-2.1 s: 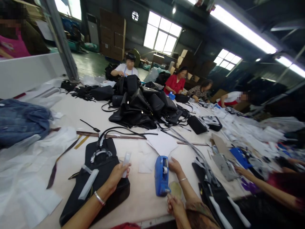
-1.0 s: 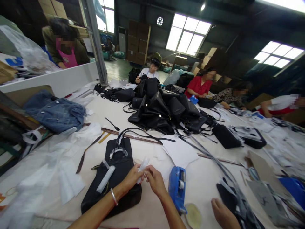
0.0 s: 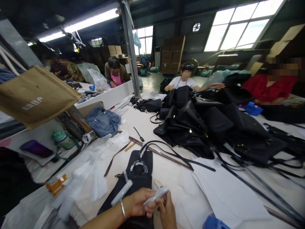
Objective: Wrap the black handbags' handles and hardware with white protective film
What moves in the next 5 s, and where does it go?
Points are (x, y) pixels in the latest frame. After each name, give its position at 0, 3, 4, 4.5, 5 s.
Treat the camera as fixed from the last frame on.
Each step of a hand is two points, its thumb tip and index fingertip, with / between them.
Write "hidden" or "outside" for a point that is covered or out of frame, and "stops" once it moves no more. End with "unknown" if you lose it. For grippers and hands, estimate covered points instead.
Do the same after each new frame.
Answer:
black leather backpack with straps: (133, 191) (144, 174) (127, 193) (129, 189) (133, 189)
right hand: (159, 198)/(162, 191) (132, 180)/(128, 183) (95, 184)/(99, 189) (112, 170)/(116, 176) (109, 174)/(114, 178)

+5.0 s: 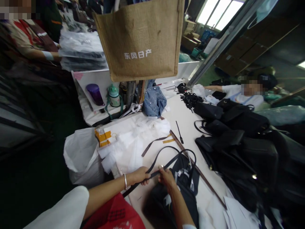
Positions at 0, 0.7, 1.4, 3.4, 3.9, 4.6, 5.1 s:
black leather backpack with straps: (175, 194) (176, 202) (175, 204) (180, 204) stops
white protective film piece: hidden hidden hidden hidden (143, 172) (142, 169) (140, 162)
left hand: (154, 176)/(150, 178) (160, 160)/(159, 167) (167, 156)/(168, 162) unknown

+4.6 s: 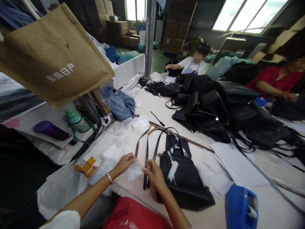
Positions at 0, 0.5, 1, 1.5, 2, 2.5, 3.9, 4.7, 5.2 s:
right hand: (147, 169)/(149, 165) (137, 162)/(137, 168) (135, 164)/(136, 166) (135, 161)/(135, 166) (136, 158)/(137, 165) (146, 169)/(147, 167) (143, 160)/(144, 160) (141, 154)/(143, 154) (140, 156)/(142, 157)

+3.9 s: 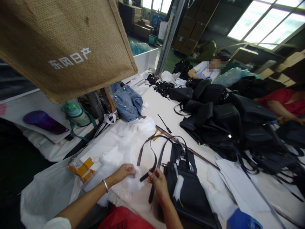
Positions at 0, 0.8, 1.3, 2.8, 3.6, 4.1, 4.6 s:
white protective film piece: (134, 180) (135, 179) (135, 177) (159, 166) (149, 161) (136, 162) (136, 162)
left hand: (136, 173)/(135, 174) (136, 172)/(135, 174) (138, 168)/(137, 171) (159, 166)/(159, 168) (140, 162)/(142, 162) (126, 169)/(128, 166) (125, 173)/(125, 164)
right hand: (150, 174)/(150, 173) (150, 168)/(150, 167) (147, 169)/(148, 169) (166, 169)/(163, 166) (154, 165)/(156, 167) (137, 190)/(138, 182) (144, 186)/(143, 179)

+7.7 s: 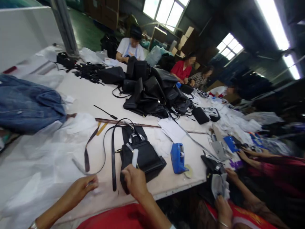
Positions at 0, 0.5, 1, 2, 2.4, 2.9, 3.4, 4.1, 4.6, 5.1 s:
white protective film piece: (93, 193) (92, 190) (92, 186) (84, 192) (81, 192) stops
right hand: (129, 170)/(128, 172) (189, 178)/(189, 172) unknown

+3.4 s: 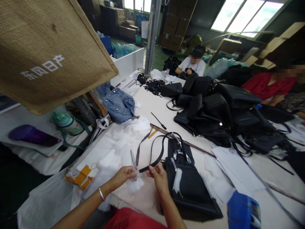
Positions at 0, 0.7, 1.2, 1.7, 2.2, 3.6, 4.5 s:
white protective film piece: (135, 184) (135, 182) (135, 182) (135, 183) (136, 182) (138, 179) (143, 176)
left hand: (137, 174)/(136, 177) (136, 170)/(135, 174) (136, 171)/(136, 175) (136, 171)/(136, 176) (137, 170)/(136, 175) (141, 168)/(141, 171) (142, 171)/(141, 175)
right hand: (150, 166)/(151, 167) (152, 167)/(152, 167) (153, 166)/(152, 166) (151, 165)/(151, 165) (150, 166)/(150, 166) (152, 166)/(152, 166) (149, 170)/(150, 174)

